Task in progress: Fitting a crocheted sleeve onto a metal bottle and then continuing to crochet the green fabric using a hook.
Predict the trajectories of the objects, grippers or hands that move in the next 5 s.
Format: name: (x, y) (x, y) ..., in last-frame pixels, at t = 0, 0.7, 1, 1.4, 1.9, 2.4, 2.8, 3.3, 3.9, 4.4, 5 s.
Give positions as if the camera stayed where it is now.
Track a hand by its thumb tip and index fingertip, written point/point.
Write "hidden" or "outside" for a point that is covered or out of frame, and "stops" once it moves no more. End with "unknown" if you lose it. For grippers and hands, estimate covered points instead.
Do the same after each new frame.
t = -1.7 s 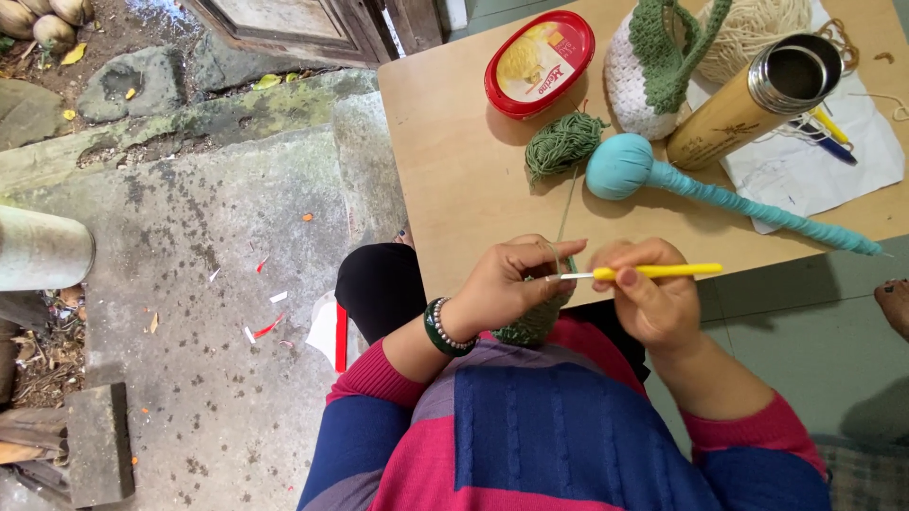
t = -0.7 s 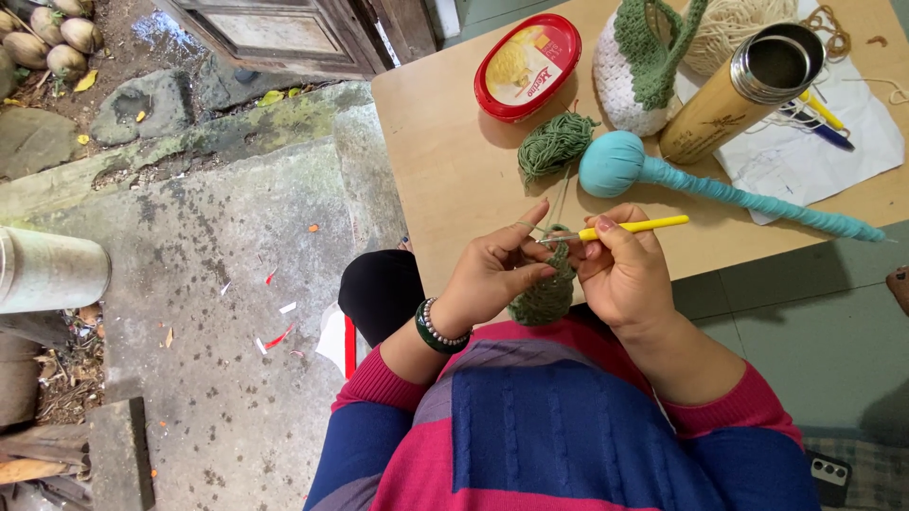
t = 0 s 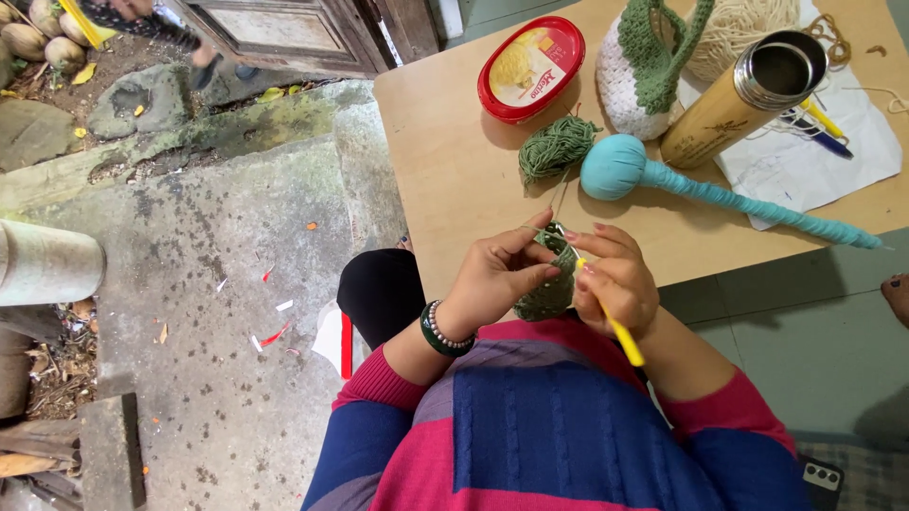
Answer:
yellow-handled crochet hook: (608, 309) (645, 227) (641, 247) (618, 282) (604, 301) (610, 287) (614, 279) (636, 228) (633, 235) (614, 220) (641, 228)
green crocheted sleeve: (548, 284) (543, 292) (539, 289) (539, 280) (538, 263) (543, 275) (537, 262) (557, 282) (547, 287) (557, 299) (554, 285)
left hand: (556, 270)/(550, 214) (554, 273)/(552, 226) (550, 267)/(549, 219) (541, 264)/(540, 216) (537, 256)/(538, 211) (538, 258)/(537, 209) (535, 258)/(542, 208) (543, 256)/(546, 214) (538, 251)/(538, 202) (545, 256)/(549, 209) (545, 259)/(545, 208)
right hand: (579, 280)/(585, 281) (607, 233)/(606, 233) (597, 246)/(599, 242) (578, 266)/(584, 261) (566, 272)/(568, 265) (570, 264)/(571, 256) (573, 259)/(575, 256) (611, 225)/(615, 222) (603, 234)/(603, 232) (604, 217)/(598, 217) (627, 227)/(629, 226)

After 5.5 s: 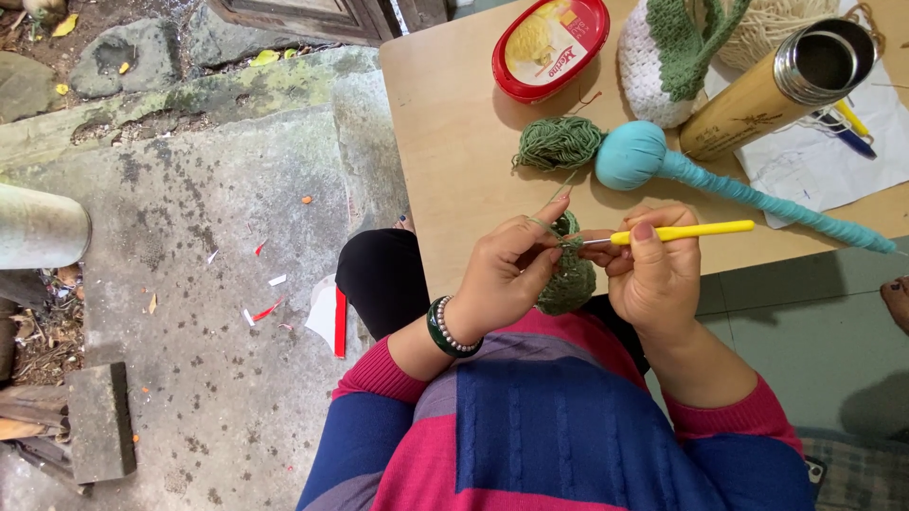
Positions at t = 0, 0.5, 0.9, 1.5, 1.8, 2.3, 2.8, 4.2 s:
yellow-handled crochet hook: (668, 233) (663, 265) (629, 292) (608, 295) (589, 309) (627, 335) (650, 298) (640, 236)
green crocheted sleeve: (567, 275) (565, 245) (562, 243) (559, 249) (565, 250) (544, 281) (550, 280) (557, 267)
left hand: (554, 246)/(565, 200) (549, 238)/(563, 198) (547, 235)/(561, 197) (554, 239)/(531, 176) (557, 255)/(560, 196) (543, 268)/(565, 211) (543, 267)/(566, 215) (572, 256)/(563, 186)
right hand: (648, 221)/(646, 220) (629, 240)/(629, 244) (593, 258)/(598, 251) (580, 264)/(586, 252) (556, 270)/(555, 284) (583, 316)/(580, 310) (613, 283)/(606, 276) (616, 226)/(607, 225)

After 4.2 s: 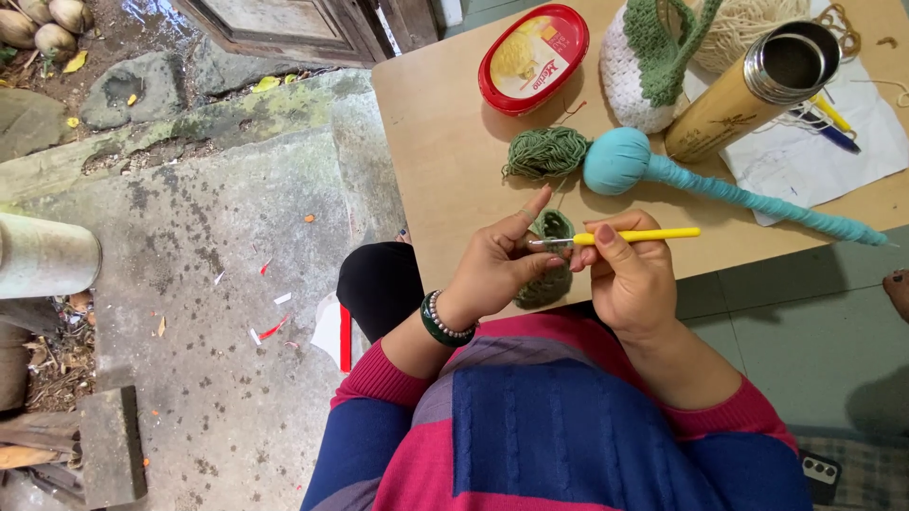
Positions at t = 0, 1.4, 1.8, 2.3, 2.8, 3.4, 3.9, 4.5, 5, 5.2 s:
yellow-handled crochet hook: (625, 236) (619, 247) (646, 269) (650, 264) (615, 242) (619, 247) (606, 252) (664, 288) (625, 249) (621, 243)
green crocheted sleeve: (547, 270) (553, 234) (538, 295) (535, 300) (545, 289) (547, 279) (555, 216) (554, 307) (551, 293) (555, 292)
left hand: (560, 258)/(548, 191) (546, 243)/(510, 178) (547, 271)/(534, 197) (546, 284)/(555, 219) (559, 264)/(522, 186) (561, 262)/(514, 179) (550, 241)/(488, 184) (549, 283)/(526, 190) (569, 274)/(526, 188) (574, 283)/(523, 183)
right hand: (601, 227)/(593, 227) (608, 242)/(603, 232) (606, 267)/(603, 254) (620, 271)/(611, 262) (595, 231)/(592, 232) (598, 234)/(593, 234) (601, 248)/(594, 238) (628, 293)/(620, 284) (608, 243)/(598, 241) (595, 237)/(590, 240)

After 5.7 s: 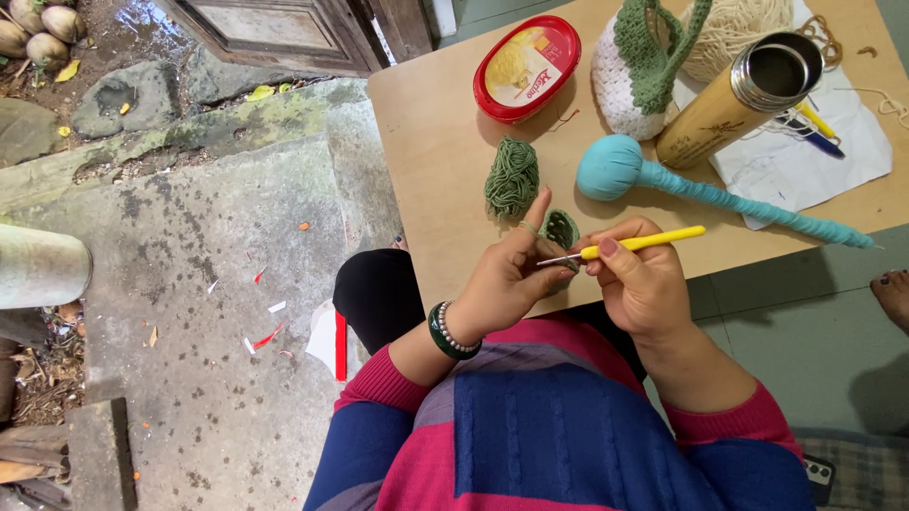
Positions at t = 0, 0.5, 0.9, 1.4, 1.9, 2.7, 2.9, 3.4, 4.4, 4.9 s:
yellow-handled crochet hook: (631, 244) (629, 234) (599, 230) (599, 222) (603, 225) (613, 239) (617, 239) (608, 238) (638, 295) (641, 271)
green crocheted sleeve: (557, 255) (554, 277) (533, 296) (533, 278) (540, 283) (545, 279) (546, 279) (564, 235) (525, 300) (534, 304)
left hand: (571, 274)/(543, 189) (537, 240)/(555, 189) (514, 205)/(520, 211) (520, 252)/(517, 230) (522, 263)/(532, 263) (566, 245)/(560, 202) (567, 243)/(562, 203) (552, 222)/(549, 195) (542, 277)/(550, 242) (552, 284)/(562, 250)
right hand: (604, 243)/(600, 240) (617, 233)/(605, 238) (580, 226)/(571, 231) (566, 224)/(573, 219) (572, 226)/(581, 223) (606, 226)/(591, 225) (614, 228)/(598, 223) (601, 228)/(587, 222) (603, 295)/(593, 286) (620, 267)/(603, 267)

